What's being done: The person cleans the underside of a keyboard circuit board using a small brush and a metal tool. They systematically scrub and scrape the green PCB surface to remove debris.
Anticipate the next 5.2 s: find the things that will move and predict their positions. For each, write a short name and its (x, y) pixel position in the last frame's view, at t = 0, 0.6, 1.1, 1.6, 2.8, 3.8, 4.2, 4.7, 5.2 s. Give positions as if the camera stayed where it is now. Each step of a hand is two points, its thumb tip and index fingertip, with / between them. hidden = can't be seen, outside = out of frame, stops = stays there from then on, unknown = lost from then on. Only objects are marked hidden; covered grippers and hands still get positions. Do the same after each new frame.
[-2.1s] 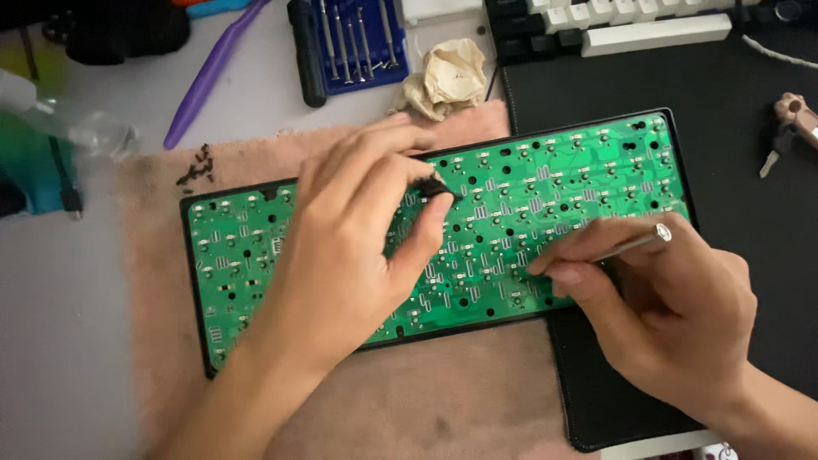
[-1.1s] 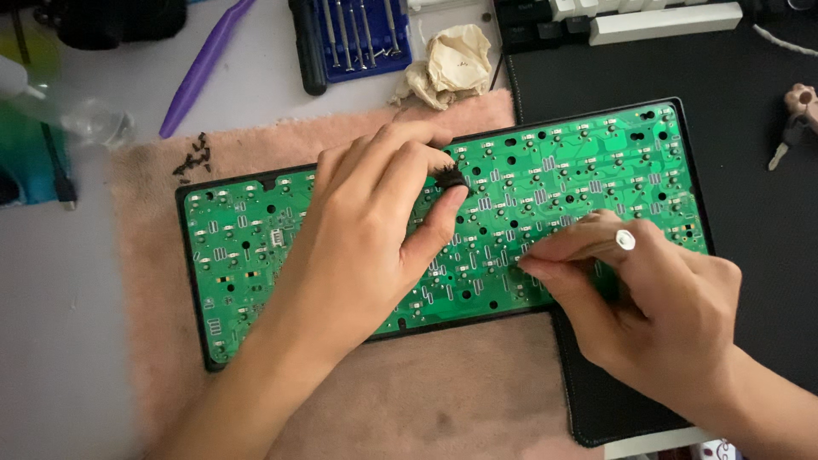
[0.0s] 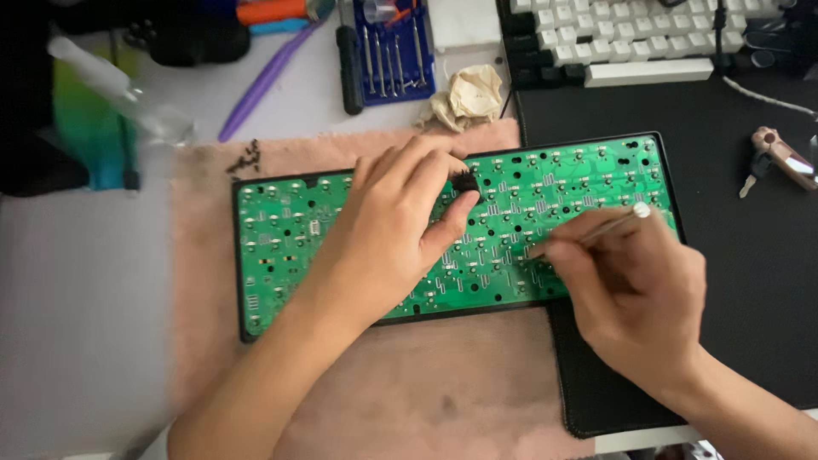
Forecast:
small black brush: (463, 183) (463, 182) (463, 181) (465, 181) (472, 183) (487, 205) (471, 178) (469, 180) (474, 174)
thin silver precision screwdriver: (591, 235) (583, 239) (573, 240) (594, 232) (717, 187) (728, 187) (631, 229) (668, 250) (731, 215)
left hand: (475, 199)/(461, 179) (469, 198)/(460, 177) (469, 199)/(460, 176) (472, 198)/(460, 177) (483, 197)/(470, 182) (507, 211)/(489, 198) (480, 190)/(466, 172) (478, 192)/(461, 179) (480, 185)/(469, 170)
right hand: (559, 244)/(569, 241) (540, 247)/(559, 236) (525, 250)/(545, 243) (556, 237)/(569, 236) (745, 152)/(701, 159) (682, 187)/(705, 177) (590, 241)/(639, 226) (620, 247)/(676, 242) (704, 218)/(751, 241)

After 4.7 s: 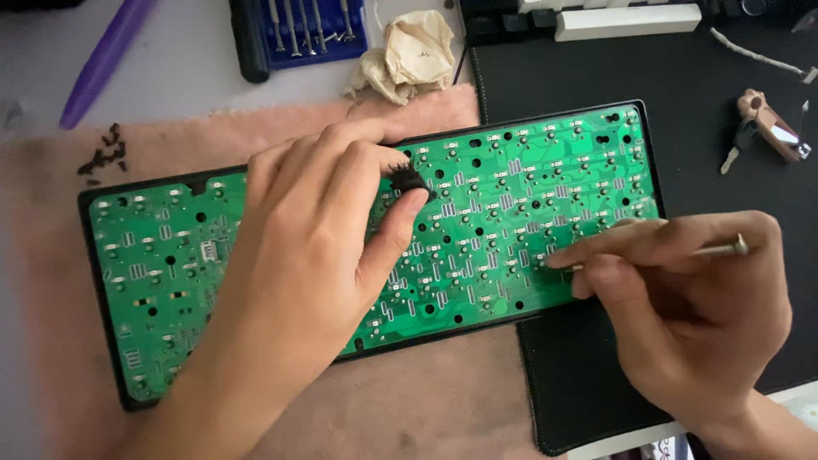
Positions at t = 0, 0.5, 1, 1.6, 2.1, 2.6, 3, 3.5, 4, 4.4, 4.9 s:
thin silver precision screwdriver: (652, 258) (720, 210) (687, 246) stops
pink nail clipper with keychain: (771, 125) (771, 125) (771, 125) outside (608, 289) (650, 308) (636, 303) (580, 293) (559, 281) (557, 279) (574, 270)
left hand: (419, 196)/(396, 179) (420, 187)/(405, 166) (421, 198)/(404, 166) (411, 201)/(388, 185) (416, 205)/(391, 179) (409, 198)/(388, 174) (408, 195)/(385, 175) (409, 199)/(377, 170) (410, 199)/(380, 167) (410, 201)/(380, 165) (406, 197)/(379, 157)
right hand: (595, 254)/(665, 254) (692, 215)/(749, 246) outside outside (570, 317)/(652, 245) (608, 339)/(639, 274) (611, 346)/(649, 279) (562, 317)/(569, 267) (548, 312)/(562, 260) (543, 307)/(553, 253) (552, 303)/(561, 240)

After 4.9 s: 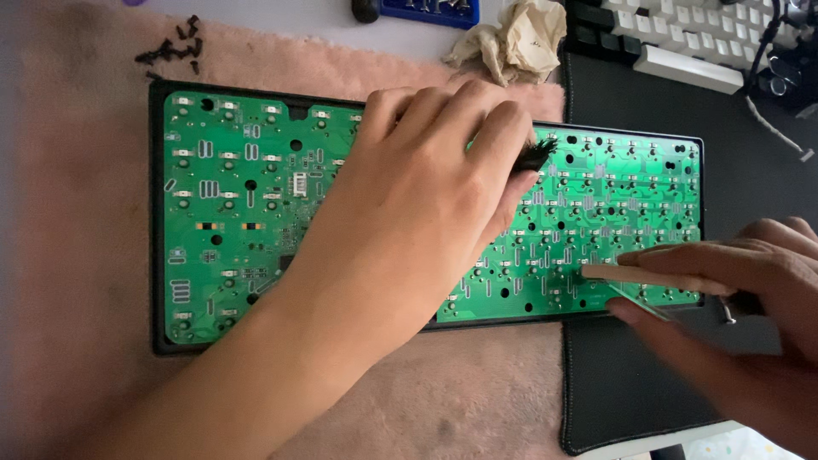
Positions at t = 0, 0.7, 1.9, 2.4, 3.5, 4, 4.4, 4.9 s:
left hand: (527, 178)/(518, 131) (527, 181)/(513, 129) (528, 180)/(515, 124) (529, 180)/(515, 128) (527, 179)/(514, 129) (528, 180)/(516, 132) (529, 182)/(510, 149) (534, 178)/(518, 145)
right hand: (611, 309)/(636, 250) (612, 312)/(635, 241) (605, 308)/(633, 245) (601, 301)/(619, 255) (602, 305)/(625, 251) (602, 298)/(612, 263) (619, 281)/(631, 260) (614, 296)/(631, 257)

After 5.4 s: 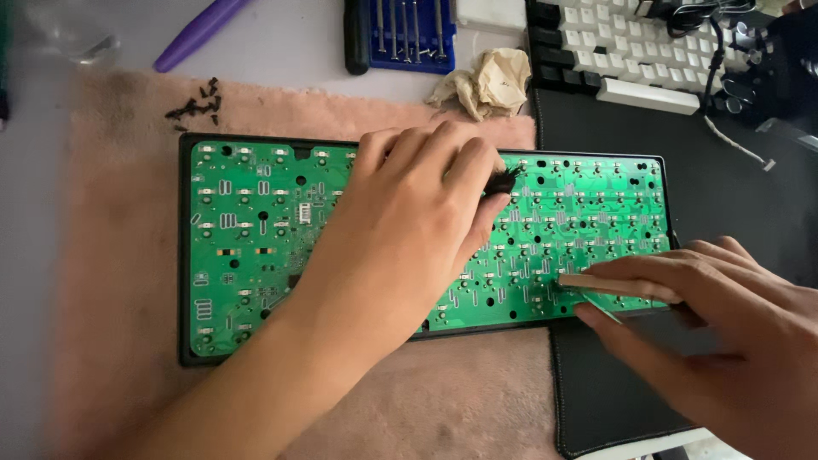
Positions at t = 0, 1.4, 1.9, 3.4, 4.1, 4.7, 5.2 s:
small black brush: (500, 183) (502, 182) (502, 182) (536, 197) (551, 228) (548, 234) (544, 234)
pink nail clipper with keychain: (619, 286) (614, 284) (616, 281) (695, 375) (761, 288) (731, 292) (731, 292)
left hand: (501, 202)/(484, 174) (501, 206)/(485, 167) (501, 202)/(486, 163) (555, 203)/(537, 199) (563, 237)/(551, 231) (561, 244)/(546, 233) (556, 249)/(541, 237)
right hand: (581, 315)/(595, 265) (572, 297)/(576, 269) (580, 299)/(579, 268) (679, 420)/(739, 366) (757, 287)/(783, 302) (638, 392)/(646, 353) (622, 394)/(621, 362)

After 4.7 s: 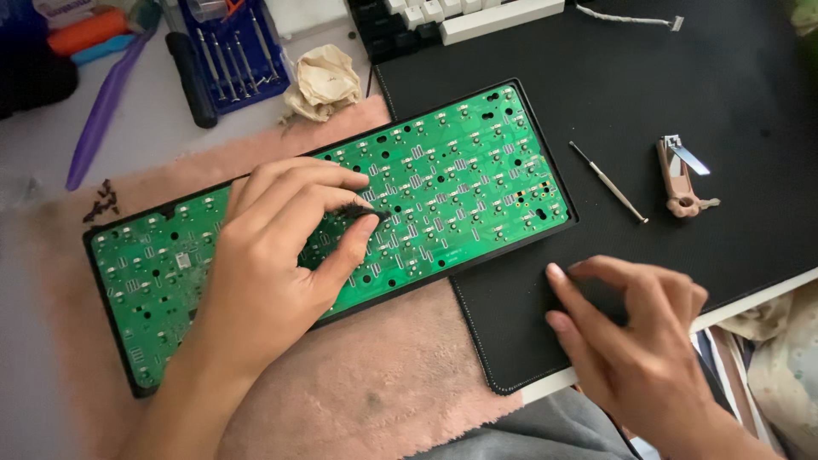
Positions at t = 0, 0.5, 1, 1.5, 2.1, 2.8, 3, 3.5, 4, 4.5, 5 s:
small black brush: (359, 212) (357, 213) (334, 214) (338, 221) (337, 227) (352, 247) (364, 289) (373, 299) (381, 308) hidden hidden
thin silver precision screwdriver: (610, 184) (610, 184) (610, 184) (610, 184) (649, 158) (515, 74) (528, 54) (559, 45) (545, 255) (488, 295) (471, 287)
left hand: (373, 217)/(358, 211) (372, 222)/(357, 216) (352, 224)/(341, 210) (360, 222)/(347, 222) (352, 228)/(315, 254) (362, 256)/(350, 244) (366, 274)/(359, 274) (394, 280)/(382, 296) (375, 284)/(376, 283) (355, 288)/(353, 294) (364, 285)/(355, 296)
right hand: (557, 314)/(549, 276) (534, 321)/(526, 291) (341, 79)/(347, 83) (531, 120)/(538, 116) (645, 165)/(654, 153) (530, 21)/(516, 56) (563, 30)/(543, 15) (545, 61)/(539, 51) (510, 266)/(562, 289) (455, 285)/(454, 269) (441, 269)/(441, 248)

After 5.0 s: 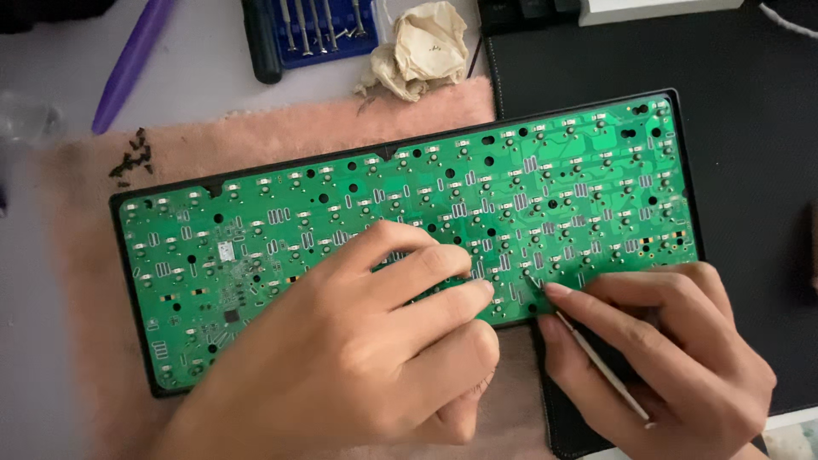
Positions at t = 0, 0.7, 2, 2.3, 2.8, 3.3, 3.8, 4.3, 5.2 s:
small black brush: hidden hidden (457, 315) (461, 298) (457, 295) stops
thin silver precision screwdriver: (589, 351) (597, 350) (565, 355) (569, 355) (574, 356) (573, 358) (569, 355) (582, 358) (576, 354)
left hand: (473, 340)/(457, 350) (485, 348)/(475, 350) (475, 297)/(470, 282) (469, 295)/(470, 282) (472, 288)/(467, 278) stops
right hand: (544, 314)/(551, 289) (543, 304)/(548, 292) (518, 310)/(524, 299) (558, 290)/(565, 275) (521, 308)/(529, 297) (520, 310)/(525, 295) (517, 307)/(526, 297) stops

